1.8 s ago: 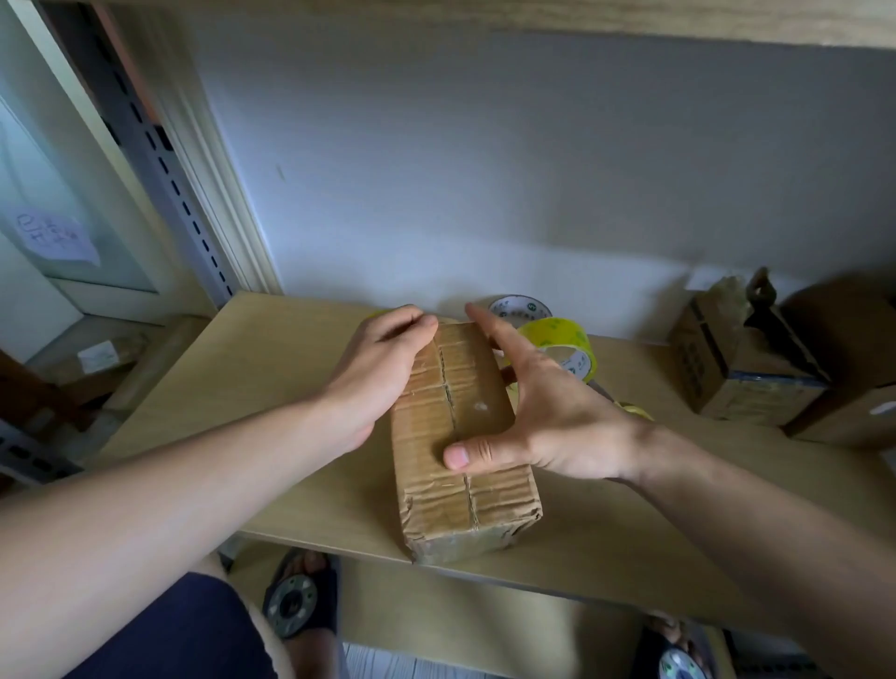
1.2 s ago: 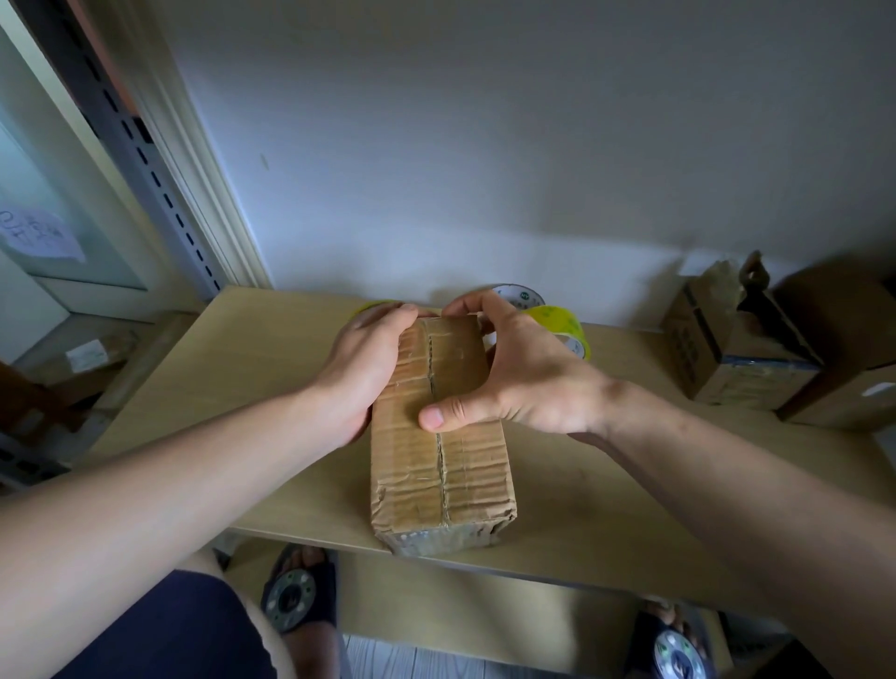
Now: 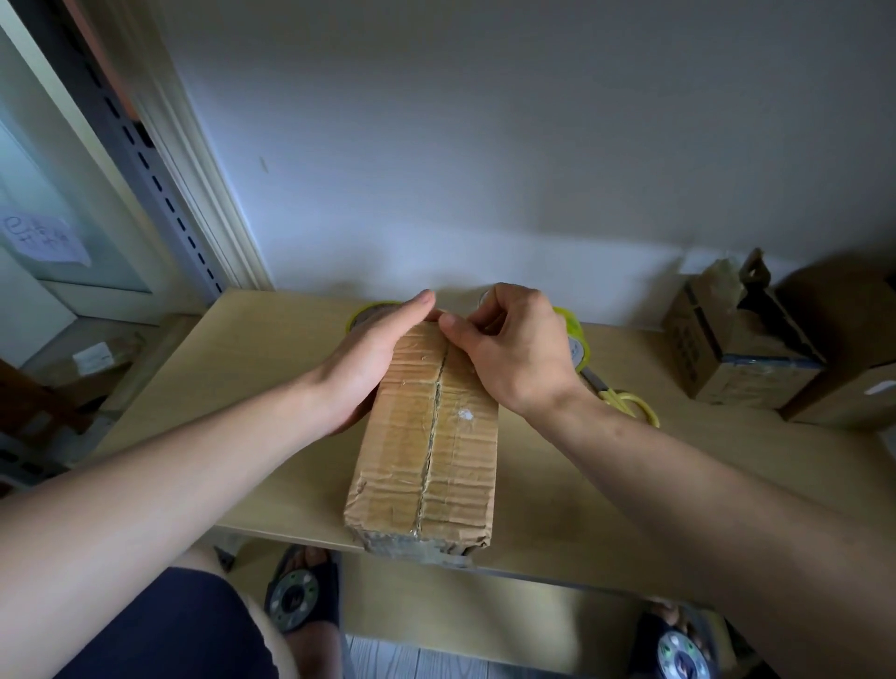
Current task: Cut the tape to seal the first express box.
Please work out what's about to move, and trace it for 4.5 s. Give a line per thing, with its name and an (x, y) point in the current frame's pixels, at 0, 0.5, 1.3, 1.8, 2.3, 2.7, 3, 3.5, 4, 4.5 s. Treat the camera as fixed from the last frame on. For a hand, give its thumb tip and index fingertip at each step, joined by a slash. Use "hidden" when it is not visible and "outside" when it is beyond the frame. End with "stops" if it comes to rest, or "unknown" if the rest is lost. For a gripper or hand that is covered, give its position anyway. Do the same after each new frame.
long taped cardboard box with shipping label: (427, 437) (425, 441) (435, 445) (437, 440) (471, 416) (463, 370) (466, 369) (455, 372) stops
left hand: (443, 290)/(457, 327) (435, 318)/(443, 339) (427, 294)/(458, 326) (429, 290)/(448, 329) (441, 350)/(430, 279) (460, 396)/(428, 248) (416, 278)/(423, 274) (457, 290)/(458, 296) (446, 292)/(449, 304) (431, 282)/(444, 313)
right hand: (442, 314)/(475, 335) (448, 319)/(468, 330) (428, 355)/(457, 346) (445, 321)/(462, 341) (458, 296)/(482, 304) (453, 360)/(482, 256) (472, 351)/(481, 253) (476, 305)/(474, 264) (473, 352)/(463, 267) (461, 364)/(465, 267)

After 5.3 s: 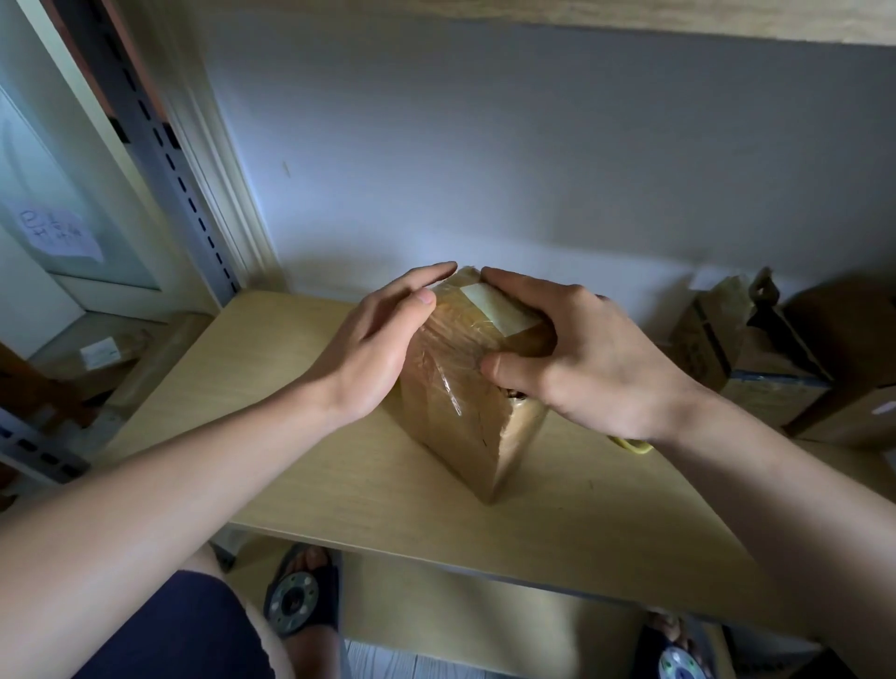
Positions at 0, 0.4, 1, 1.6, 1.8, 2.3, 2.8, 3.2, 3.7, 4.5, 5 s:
long taped cardboard box with shipping label: (469, 382) (462, 385) (475, 389) (479, 391) (481, 391) (478, 391) (474, 393) (479, 393) (477, 400) stops
left hand: (434, 286)/(458, 264) (417, 309)/(462, 284) (453, 333)/(462, 285) (427, 313)/(458, 287) (429, 307)/(461, 290) (457, 319)/(465, 305) (462, 294)/(472, 312) (451, 288)/(462, 310) (449, 293)/(465, 304) (436, 286)/(468, 299) (464, 275)/(444, 319)
right hand: (489, 365)/(476, 305) (448, 355)/(486, 269) (491, 375)/(490, 287) (535, 369)/(490, 295) (547, 364)/(491, 294) (521, 340)/(511, 287) (516, 325)/(493, 320) (508, 309)/(501, 310) (488, 311)/(490, 320) (530, 273)/(485, 305) (504, 301)/(489, 316)

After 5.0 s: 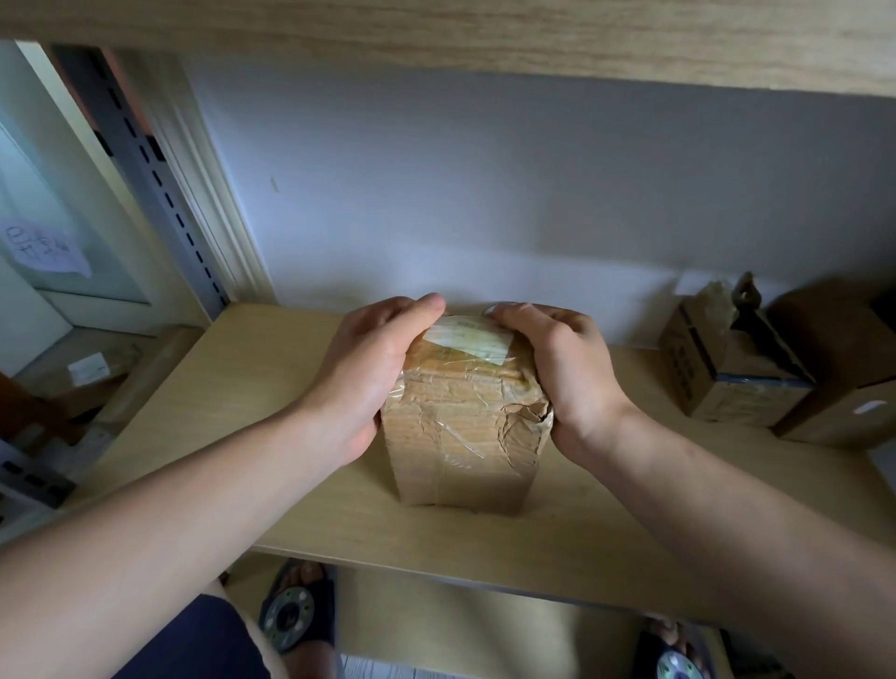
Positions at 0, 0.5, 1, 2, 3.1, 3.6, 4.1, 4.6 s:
long taped cardboard box with shipping label: (465, 412) (467, 412) (460, 418) (458, 414) (453, 414) (451, 414) (445, 405) (431, 349)
left hand: (450, 288)/(433, 330) (449, 302)/(429, 330) (433, 311)/(449, 322) (437, 361)/(449, 289) (415, 321)/(452, 294) (409, 336)/(448, 301) (406, 442)/(428, 327) (404, 438)/(391, 272)
right hand: (491, 311)/(478, 326) (502, 315)/(486, 329) (498, 315)/(511, 338) (493, 373)/(470, 336) (506, 341)/(474, 326) (516, 320)/(472, 329) (488, 481)/(495, 294) (485, 451)/(484, 298)

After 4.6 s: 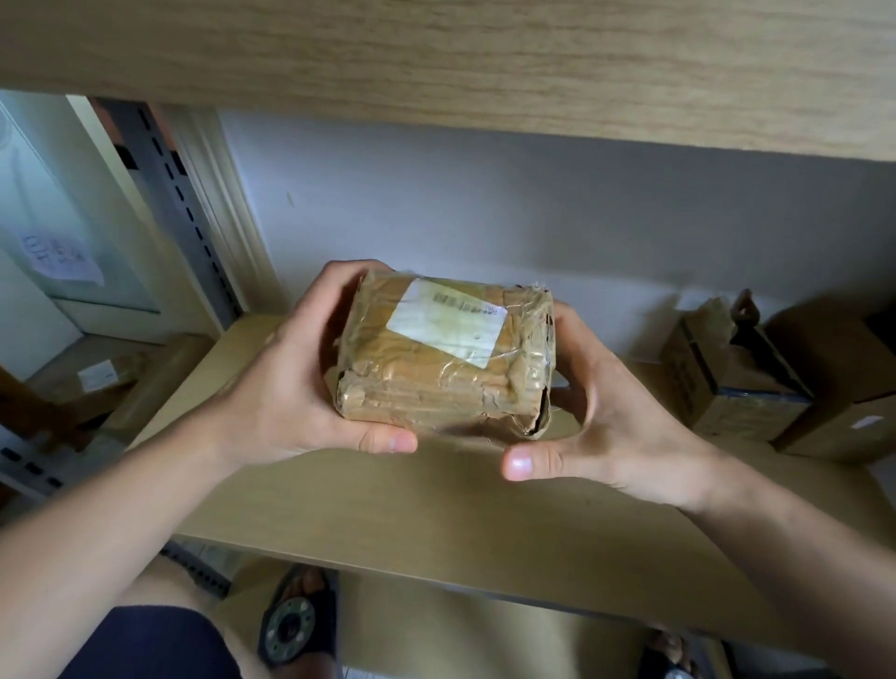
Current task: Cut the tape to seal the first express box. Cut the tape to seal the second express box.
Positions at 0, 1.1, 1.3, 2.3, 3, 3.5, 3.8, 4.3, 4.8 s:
long taped cardboard box with shipping label: (445, 357) (461, 342) (451, 342) (294, 326) (262, 323) (255, 322) (236, 322) stops
left hand: (417, 443)/(406, 285) (446, 364)/(438, 295) (424, 341)/(426, 288) (260, 377)/(217, 313) (201, 358)/(163, 314) (183, 347)/(144, 290) (251, 345)/(254, 291) (426, 324)/(440, 276) (529, 332)/(546, 283)
right hand: (496, 455)/(493, 310) (485, 334)/(498, 304) (474, 333)/(493, 299) (265, 403)/(294, 329) (227, 395)/(254, 319) (235, 393)/(284, 296) (309, 402)/(329, 294) (476, 385)/(494, 290) (559, 380)/(577, 295)

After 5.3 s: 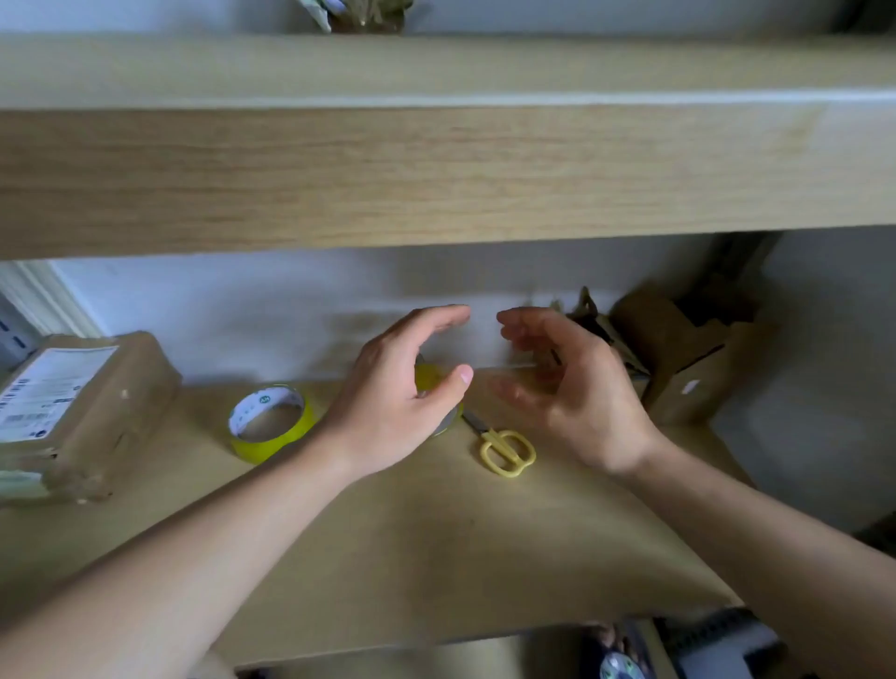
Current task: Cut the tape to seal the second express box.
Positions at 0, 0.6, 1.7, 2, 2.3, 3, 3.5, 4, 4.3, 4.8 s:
small cardboard box with blue stripe: (609, 343) (573, 366) (477, 462) (424, 480) (381, 489) (379, 470) (370, 477) (370, 479) (365, 482) (357, 486)
left hand: (463, 368)/(465, 314) (586, 358)/(559, 355) (430, 427)/(398, 443) (370, 453)/(329, 466) (331, 470)/(290, 476) (300, 433)/(261, 440) (297, 484)/(270, 454) (303, 481)/(286, 456) (294, 461)/(311, 471) (310, 478)/(317, 473)
right hand: (489, 381)/(501, 315) (612, 358)/(616, 331) (533, 420)/(542, 400) (460, 458)/(462, 420) (366, 560)/(386, 464) (407, 396)/(402, 418) (372, 469)/(392, 425) (392, 452)/(402, 420) (385, 445)/(398, 437) (372, 441)/(391, 457)

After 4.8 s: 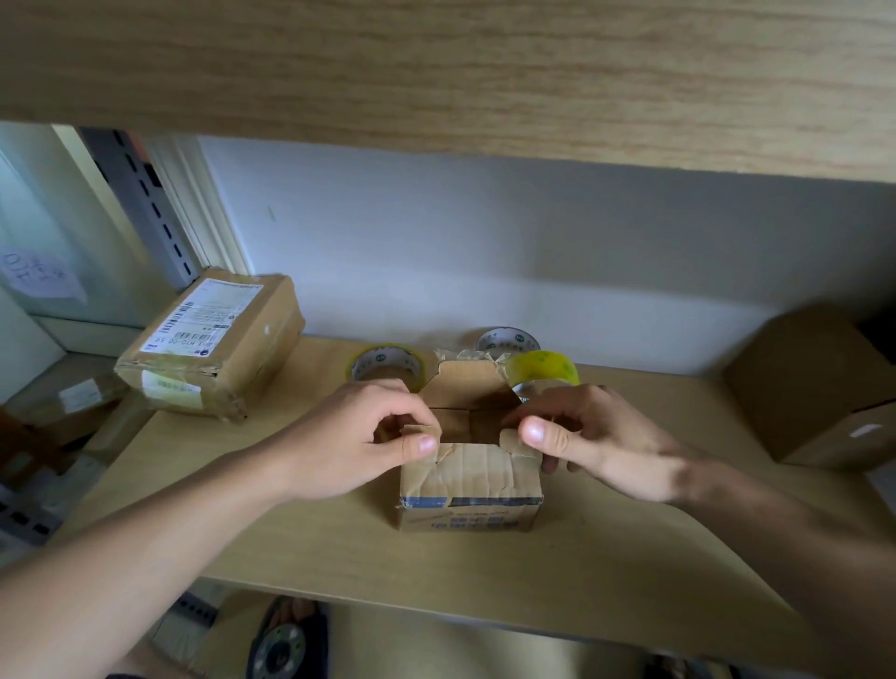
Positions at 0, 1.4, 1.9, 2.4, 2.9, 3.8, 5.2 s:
yellow tape roll: (386, 368) (386, 368) (396, 381) (395, 369) (463, 342) (474, 345) (488, 332)
left hand: (433, 443)/(440, 440) (442, 438)/(465, 415) (397, 388)/(404, 367) (386, 382)/(389, 384) (410, 348)/(415, 356) (467, 328)/(476, 313) (454, 307)/(471, 310)
right hand: (517, 419)/(513, 438) (518, 409)/(514, 415) (505, 381)/(504, 396) (507, 373)/(506, 393) (493, 365)/(507, 293) (491, 368)/(501, 311) (493, 377)/(501, 306)

